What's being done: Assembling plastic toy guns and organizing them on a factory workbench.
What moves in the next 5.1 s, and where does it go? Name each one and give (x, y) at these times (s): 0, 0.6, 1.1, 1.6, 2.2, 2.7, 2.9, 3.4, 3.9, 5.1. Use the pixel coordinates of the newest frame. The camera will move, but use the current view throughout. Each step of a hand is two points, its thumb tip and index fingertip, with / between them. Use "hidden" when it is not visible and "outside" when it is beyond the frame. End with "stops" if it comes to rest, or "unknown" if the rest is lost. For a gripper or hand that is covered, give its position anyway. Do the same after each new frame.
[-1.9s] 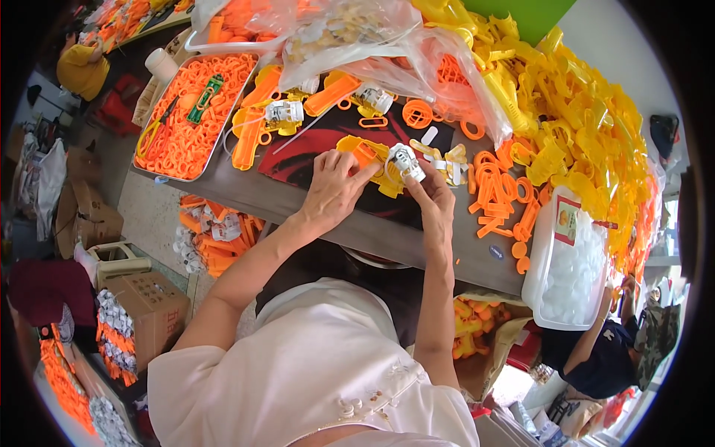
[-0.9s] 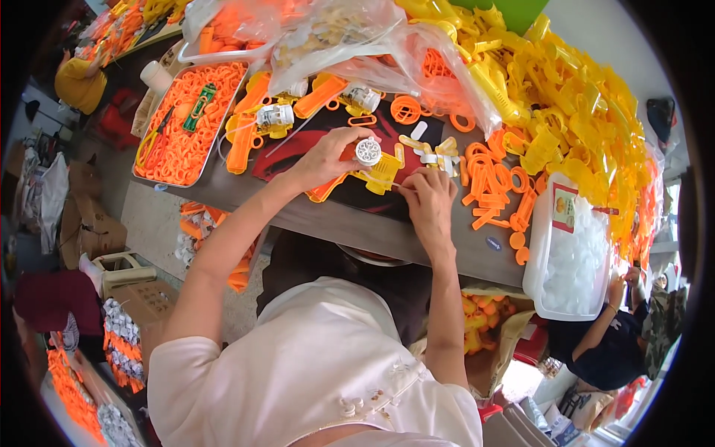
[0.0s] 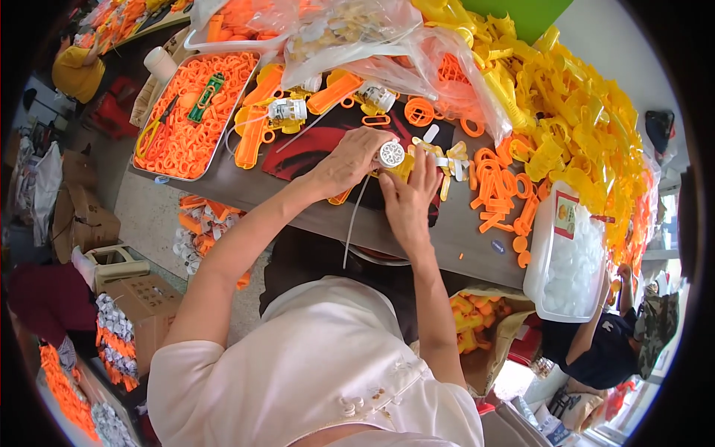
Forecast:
yellow toy gun shell half: (400, 168) (391, 166) (389, 166) (384, 169) (370, 178) (372, 179) (371, 177) (376, 178) (375, 175) (362, 152)
white motor mechanism with orange grip: (391, 154) (390, 143) (399, 150) (397, 155) (381, 166) (381, 166) (380, 165) (384, 165) stops
small orange ring trigger: hidden hidden hidden hidden hidden hidden hidden hidden (453, 144) (361, 179)
left hand: (381, 164)/(394, 137) (377, 150)/(393, 121) (380, 156)/(396, 140) (381, 161)/(389, 143) (367, 173)/(377, 157) (365, 171)/(376, 156) (364, 170)/(375, 155) (369, 170)/(379, 155) (369, 165)/(379, 152) (358, 167)/(352, 155)
right hand: (380, 182)/(389, 166) (382, 179)/(416, 129) (383, 177)/(416, 129) (376, 179)/(412, 135) (491, 176)/(505, 167) (508, 182)/(511, 171) (518, 177)/(523, 171) (449, 156)/(460, 140) (463, 155)/(467, 145) (363, 194)/(363, 177)

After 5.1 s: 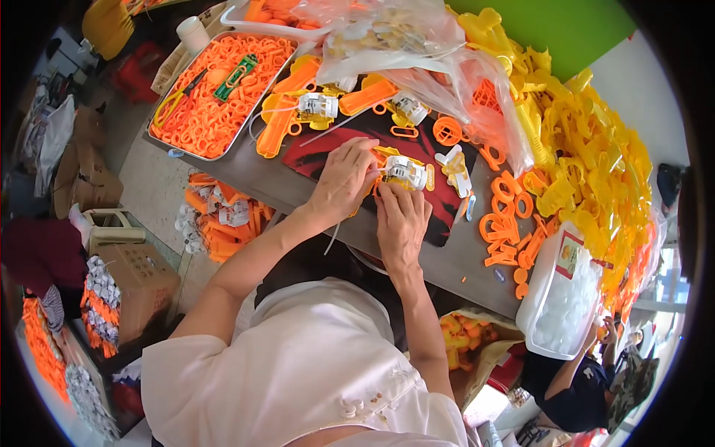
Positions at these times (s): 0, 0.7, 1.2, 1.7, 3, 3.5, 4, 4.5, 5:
yellow toy gun shell half: (383, 160) (383, 174) (387, 185) (389, 183) (377, 147) (378, 128) (351, 115) stops
white motor mechanism with orange grip: (404, 172) (397, 171) (400, 172) (399, 172) (403, 170) (390, 120) stops
small orange ring trigger: (378, 187) (365, 184) hidden hidden hidden hidden (362, 139) stops
left hand: (376, 173)/(373, 161) (376, 166)/(374, 151) (385, 173)/(379, 160) (377, 170)/(376, 163) (379, 188)/(393, 169) (362, 137)/(376, 112) (391, 183)/(400, 174) (400, 180)/(407, 166) (331, 209)/(329, 206)
right hand: (378, 201)/(380, 185) (369, 227)/(369, 205) outside (434, 247)/(438, 224) (398, 186)/(409, 168) (430, 183)/(440, 170) (580, 186)/(588, 183) (619, 213)/(622, 216) (435, 171)/(448, 155)

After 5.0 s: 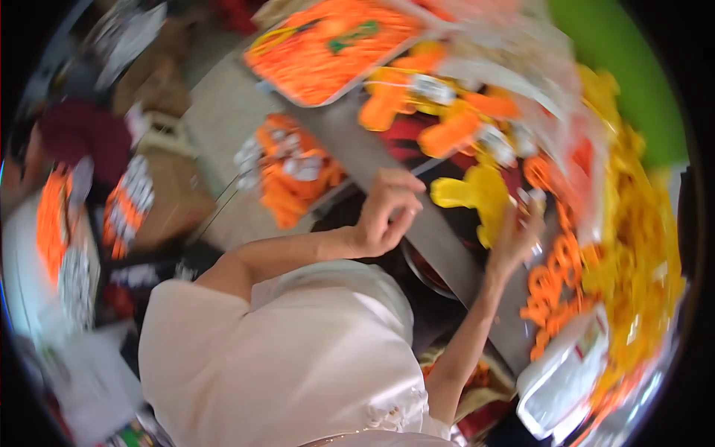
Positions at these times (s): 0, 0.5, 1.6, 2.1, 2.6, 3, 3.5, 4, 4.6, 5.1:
yellow toy gun shell half: (480, 197) (481, 197) (481, 197) (481, 197) (481, 197) (481, 197) (481, 204) (480, 192) (502, 206) (495, 201)
white motor mechanism with orange grip: hidden (303, 172) (249, 127) (326, 156) (408, 191) (410, 217) (520, 327) (499, 246) (497, 250) (500, 258)
left hand: (408, 202)/(409, 199) (303, 176)/(292, 163) (232, 127)/(253, 124) (299, 134)/(327, 149) (384, 160)/(401, 179) (410, 184)/(421, 200) (475, 187)/(492, 169) (476, 189)/(485, 169) (489, 197)/(507, 188) (489, 211)/(499, 201)
right hand: (511, 205)/(528, 195) (533, 222)/(539, 215) (530, 217)/(534, 211) (353, 204)/(351, 191) (399, 225)/(393, 206) (413, 245)/(430, 238) (568, 322)/(558, 316) (496, 224)/(500, 223) (493, 225)/(499, 227) (490, 218)/(503, 219)

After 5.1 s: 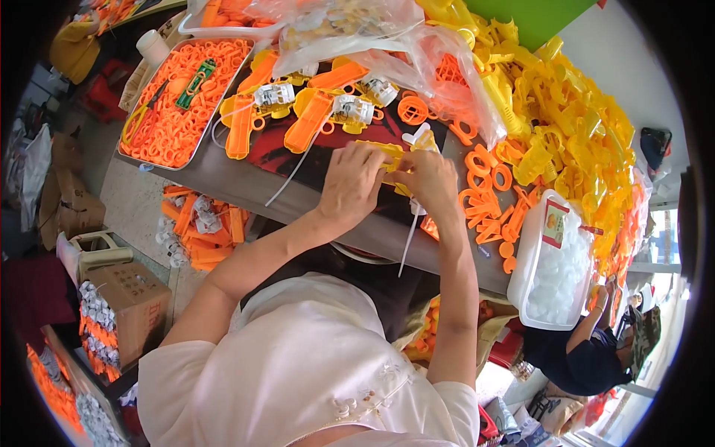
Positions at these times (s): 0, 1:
left hand: (382, 170)/(386, 157) (391, 184)/(401, 171)
right hand: (389, 176)/(403, 170) (460, 179)/(465, 175)

